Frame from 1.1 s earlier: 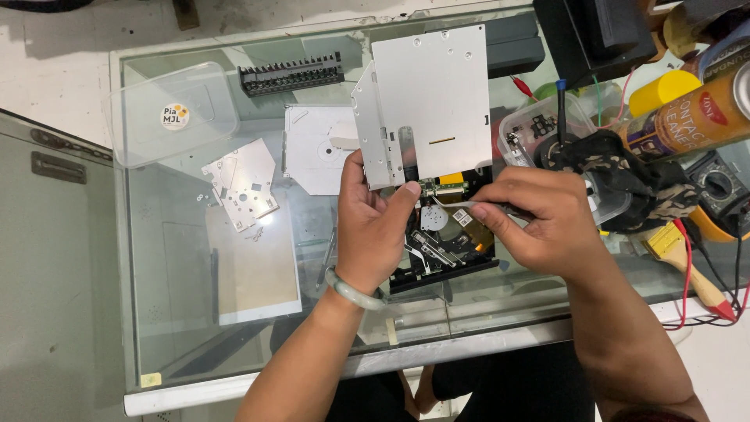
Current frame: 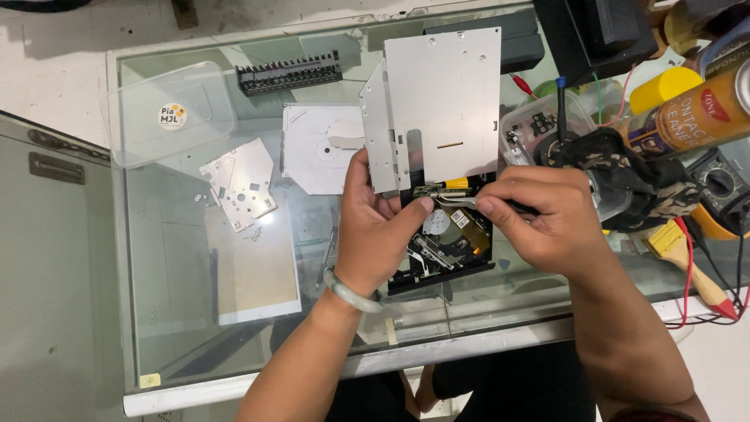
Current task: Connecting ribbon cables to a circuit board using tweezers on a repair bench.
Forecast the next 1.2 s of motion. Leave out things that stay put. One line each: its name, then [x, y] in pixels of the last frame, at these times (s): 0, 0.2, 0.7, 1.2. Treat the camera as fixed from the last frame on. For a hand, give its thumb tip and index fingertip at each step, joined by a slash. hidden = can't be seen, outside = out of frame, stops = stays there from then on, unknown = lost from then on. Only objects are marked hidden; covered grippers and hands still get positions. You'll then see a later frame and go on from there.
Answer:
right hand: [478, 190]/[471, 205] [480, 191]/[472, 205] [472, 211]/[481, 204] [469, 208]/[477, 202]

